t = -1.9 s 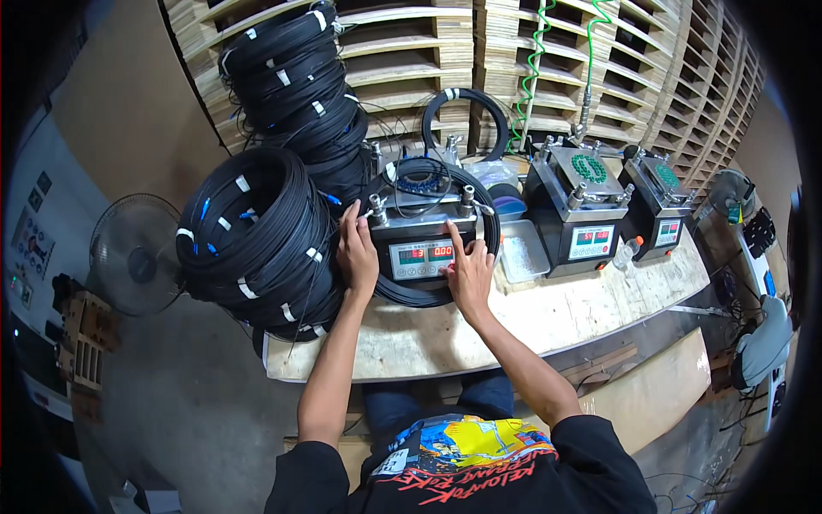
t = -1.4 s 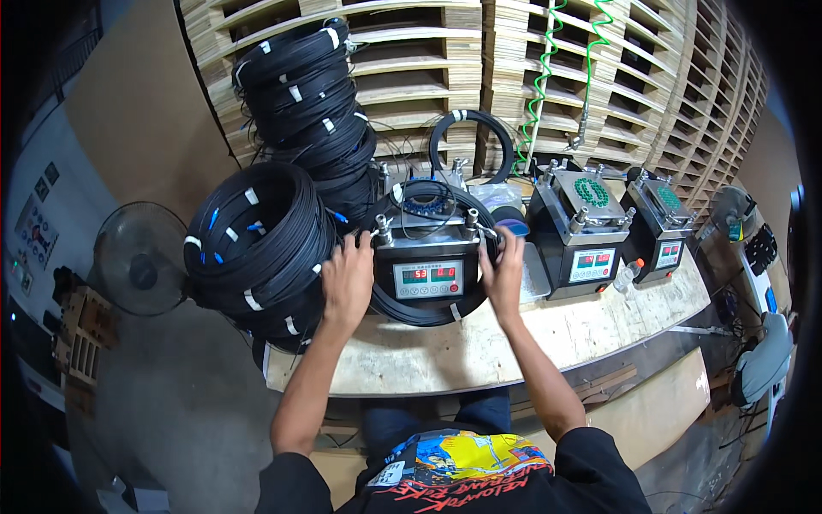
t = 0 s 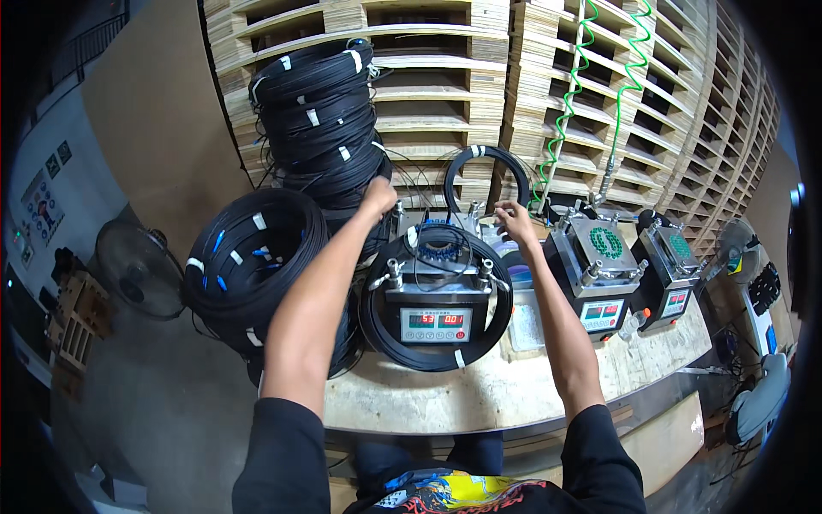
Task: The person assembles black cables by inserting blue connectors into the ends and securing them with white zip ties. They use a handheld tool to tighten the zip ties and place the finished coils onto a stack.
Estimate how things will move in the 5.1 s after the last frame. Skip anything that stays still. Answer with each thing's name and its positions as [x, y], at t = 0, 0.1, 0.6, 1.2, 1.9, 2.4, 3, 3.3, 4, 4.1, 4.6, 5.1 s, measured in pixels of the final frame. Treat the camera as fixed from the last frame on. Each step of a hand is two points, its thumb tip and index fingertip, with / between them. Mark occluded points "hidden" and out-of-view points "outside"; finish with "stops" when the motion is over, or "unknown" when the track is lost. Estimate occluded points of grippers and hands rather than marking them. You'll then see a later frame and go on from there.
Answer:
left hand: [393, 188]/[392, 189] [384, 192]/[379, 202] [378, 202]/[380, 215] [400, 198]/[385, 198] [394, 225]/[392, 192] [395, 221]/[385, 191] [395, 218]/[387, 191] [397, 222]/[391, 191] [390, 224]/[391, 197] [388, 223]/[392, 195] [396, 219]/[390, 191] [396, 221]/[394, 194]
right hand: [496, 207]/[495, 206] [487, 200]/[488, 199] [470, 199]/[471, 203] [474, 200]/[477, 195] [483, 223]/[477, 196] [479, 220]/[475, 191] [475, 211]/[475, 189] [478, 211]/[477, 188] [468, 214]/[466, 192] [468, 213]/[467, 193] [473, 212]/[474, 193] [470, 218]/[468, 194]

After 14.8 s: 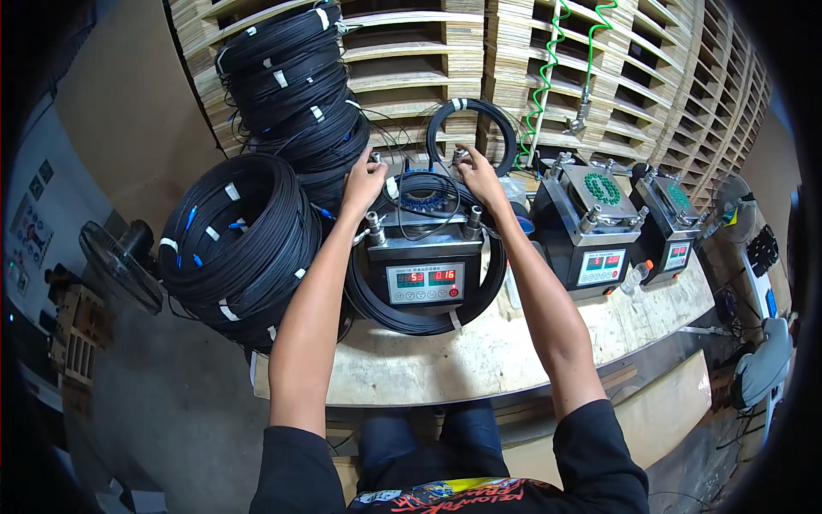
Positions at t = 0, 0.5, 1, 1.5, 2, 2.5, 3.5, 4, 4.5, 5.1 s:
left hand: [384, 165]/[370, 149] [384, 167]/[365, 147] [384, 169]/[367, 148] [386, 172]/[365, 146] [382, 168]/[365, 149] [379, 172]/[362, 145] [376, 173]/[361, 150] [380, 169]/[373, 157] [380, 164]/[379, 165] [379, 165]/[361, 149]

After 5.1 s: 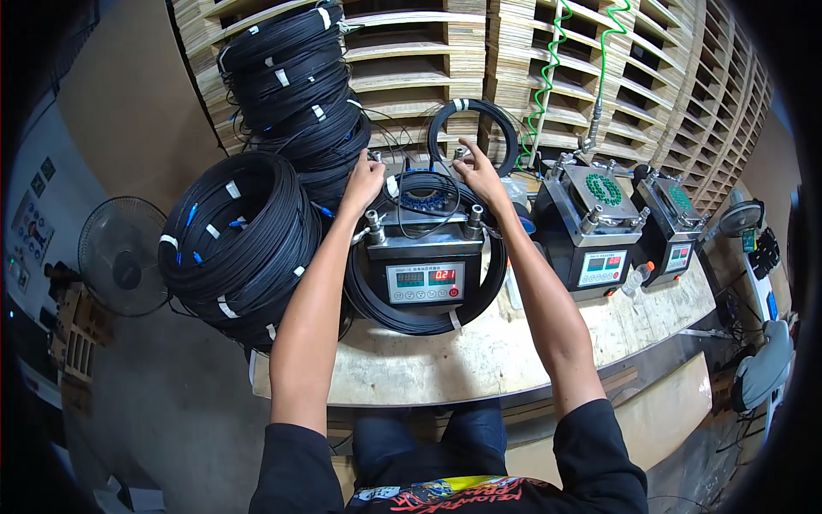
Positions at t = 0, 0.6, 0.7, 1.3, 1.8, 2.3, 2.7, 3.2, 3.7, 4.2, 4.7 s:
left hand: [380, 164]/[362, 148] [380, 163]/[365, 149] [381, 163]/[365, 150] [377, 162]/[371, 147] [378, 165]/[374, 151] [382, 163]/[372, 150] [389, 150]/[373, 150] [401, 156]/[379, 148] [388, 157]/[376, 148] [382, 158]/[372, 150] [376, 164]/[364, 145]
right hand: [452, 161]/[459, 139] [457, 164]/[460, 136] [457, 164]/[459, 135] [456, 164]/[457, 137] [456, 165]/[457, 138] [452, 162]/[456, 137] [456, 145]/[457, 139] [452, 149]/[459, 138] [459, 161]/[459, 138] stops

